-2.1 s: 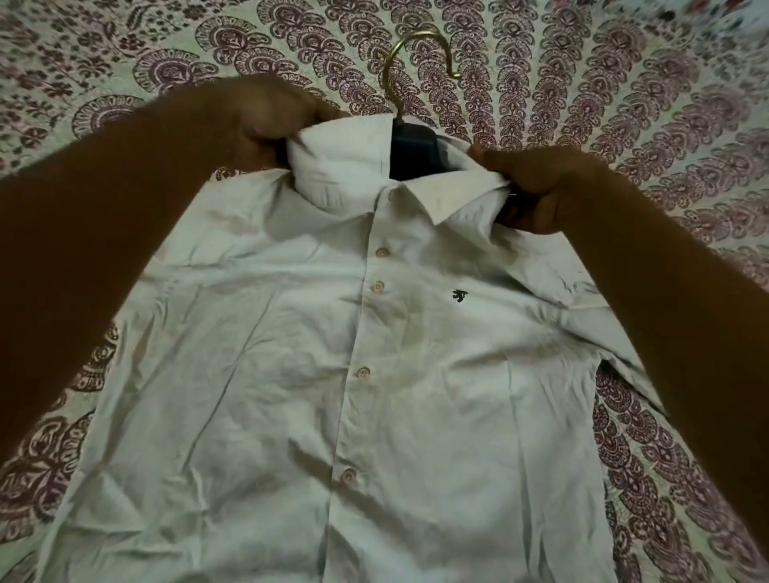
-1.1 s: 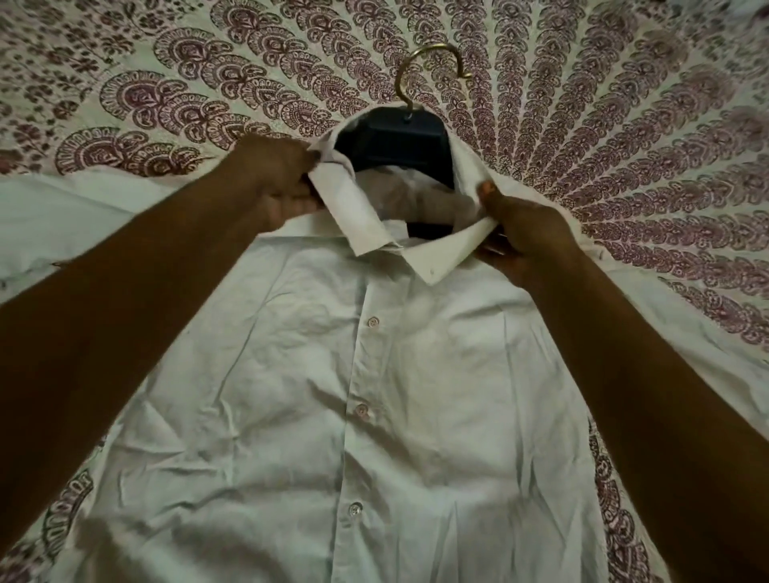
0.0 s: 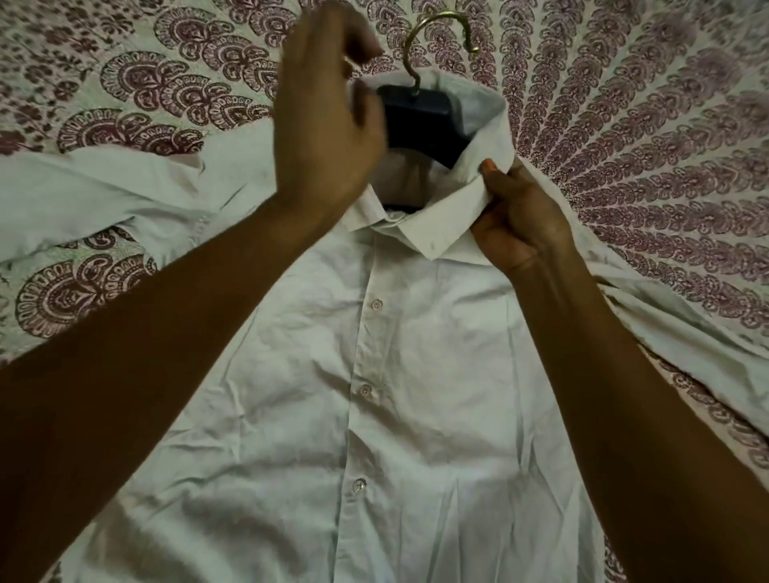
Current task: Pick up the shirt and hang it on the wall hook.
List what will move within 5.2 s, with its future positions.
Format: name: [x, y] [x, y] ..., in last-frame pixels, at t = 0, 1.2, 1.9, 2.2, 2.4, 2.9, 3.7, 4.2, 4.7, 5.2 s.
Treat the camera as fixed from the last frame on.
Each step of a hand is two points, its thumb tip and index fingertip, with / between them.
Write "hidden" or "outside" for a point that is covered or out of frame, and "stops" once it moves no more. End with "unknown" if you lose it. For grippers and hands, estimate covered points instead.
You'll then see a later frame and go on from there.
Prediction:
white button-up shirt: [363, 445] [364, 454] [364, 486] outside hidden hidden hidden hidden hidden hidden
black hanger with gold hook: [416, 120] [416, 120] [418, 89] hidden hidden hidden hidden hidden hidden hidden
left hand: [357, 86]/[357, 50] [419, 135]/[401, 112] [432, 109]/[403, 65] unknown
right hand: [472, 166]/[477, 145] [449, 192]/[452, 196] [449, 142]/[468, 80] unknown

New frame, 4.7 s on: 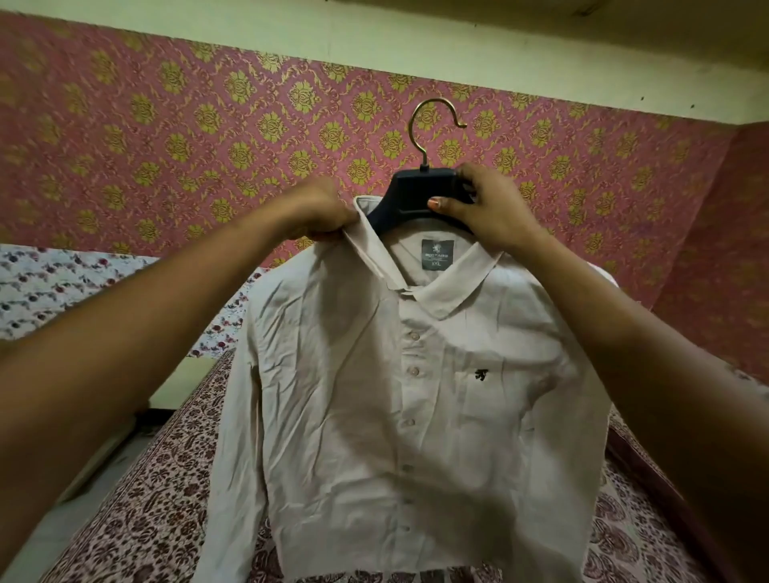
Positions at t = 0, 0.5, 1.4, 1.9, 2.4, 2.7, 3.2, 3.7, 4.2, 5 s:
white button-up shirt: [410, 433] [382, 434] [421, 440] [394, 421] [397, 418] [398, 418] [409, 412] [385, 424] [359, 414] [391, 388]
black hanger with gold hook: [422, 192] [434, 196] [466, 195] [484, 187] [435, 181] [434, 177] [448, 164] [413, 178] [397, 176] [378, 150]
left hand: [354, 213]/[342, 225] [344, 218]/[335, 204] [276, 247]/[266, 260] [281, 205]/[263, 216] [441, 300]/[419, 290] [435, 296]/[417, 283] [324, 224]/[309, 242] [409, 208]/[392, 181] [387, 204]/[386, 165] [374, 179]/[361, 152]
right hand: [430, 197]/[440, 180] [442, 200]/[445, 189] [475, 201]/[472, 184] [487, 198]/[489, 185] [442, 183]/[448, 168] [442, 181]/[443, 167] [458, 165]/[454, 150] [421, 183]/[420, 167] [526, 292]/[520, 282] [570, 268]/[566, 266]

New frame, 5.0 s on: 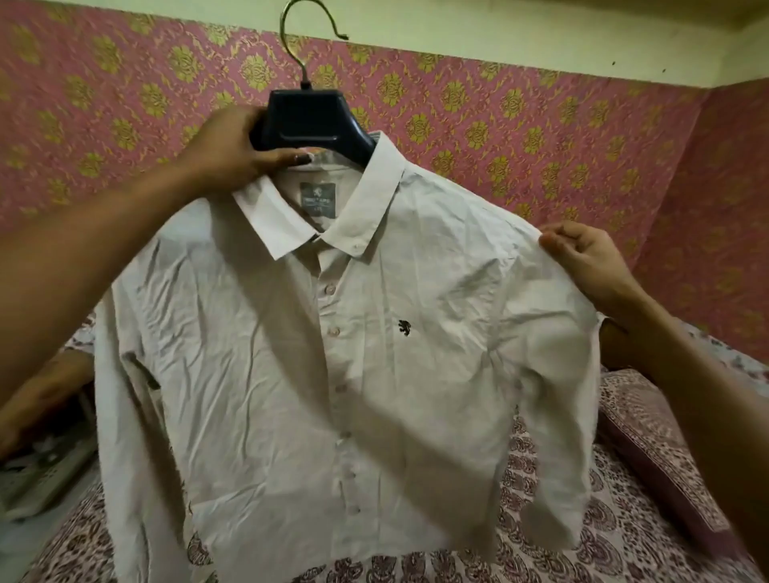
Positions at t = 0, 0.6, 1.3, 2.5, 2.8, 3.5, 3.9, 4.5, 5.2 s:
white button-up shirt: [340, 387] [325, 427] [408, 458] [409, 461] [426, 447] [429, 419] [431, 417] [505, 435] hidden
black hanger with gold hook: [308, 120] [380, 161] [396, 160] [434, 155] [453, 157] [473, 181] [484, 173] [648, 227] hidden
left hand: [305, 154]/[290, 123] [366, 191]/[358, 153] [434, 301]/[406, 247] [446, 243]/[440, 205] [375, 238]/[366, 189] [421, 201]/[423, 183] [416, 240]/[405, 164] [532, 259]/[534, 234] unknown
right hand: [530, 244]/[526, 242] [464, 277]/[472, 246] [434, 222]/[442, 193] [467, 227]/[475, 207] [494, 223]/[500, 206] [464, 186]/[468, 177] [476, 173]/[479, 164] [652, 275]/[673, 251] unknown

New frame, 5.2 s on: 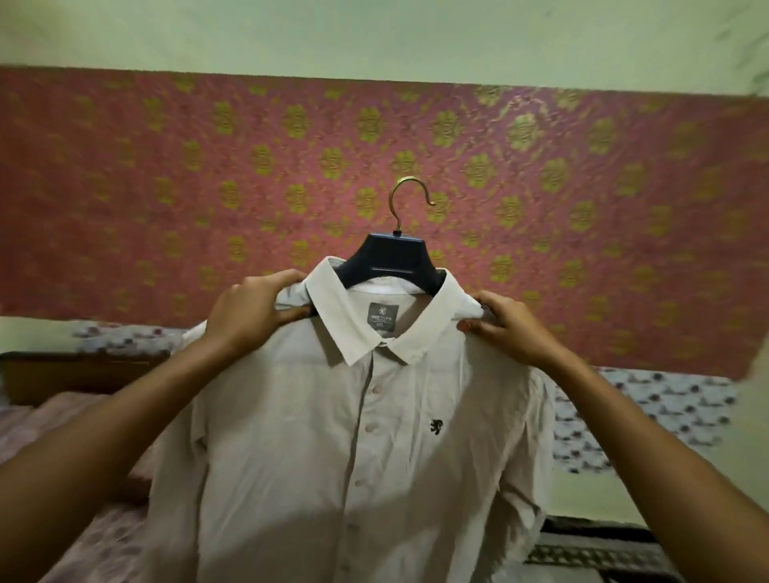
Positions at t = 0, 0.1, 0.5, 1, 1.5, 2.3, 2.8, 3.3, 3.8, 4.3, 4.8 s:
white button-up shirt: [363, 466] [407, 449] [539, 403] [595, 345] [630, 309] [659, 235] [663, 217] [667, 223] [664, 239] stops
black hanger with gold hook: [394, 258] [439, 254] [582, 235] [641, 214] [672, 191] [715, 116] [717, 96] [714, 103] stops
left hand: [317, 307]/[309, 284] [368, 299]/[361, 280] [516, 270]/[509, 252] [588, 235]/[597, 222] [641, 212]/[628, 197] [658, 138]/[651, 125] [661, 114]/[651, 106] [664, 131]/[657, 107] [655, 183]/[655, 143] [647, 236]/[646, 197] [659, 236]/[657, 213]
right hand: [457, 324]/[458, 312] [502, 315]/[505, 307] [634, 286]/[635, 275] [683, 255]/[684, 246] [707, 225]/[706, 221] [746, 144]/[750, 138] [752, 120]/[753, 115] [738, 137]/[748, 122] [717, 176]/[755, 145] [661, 240]/[677, 210] [676, 240]/[689, 212]

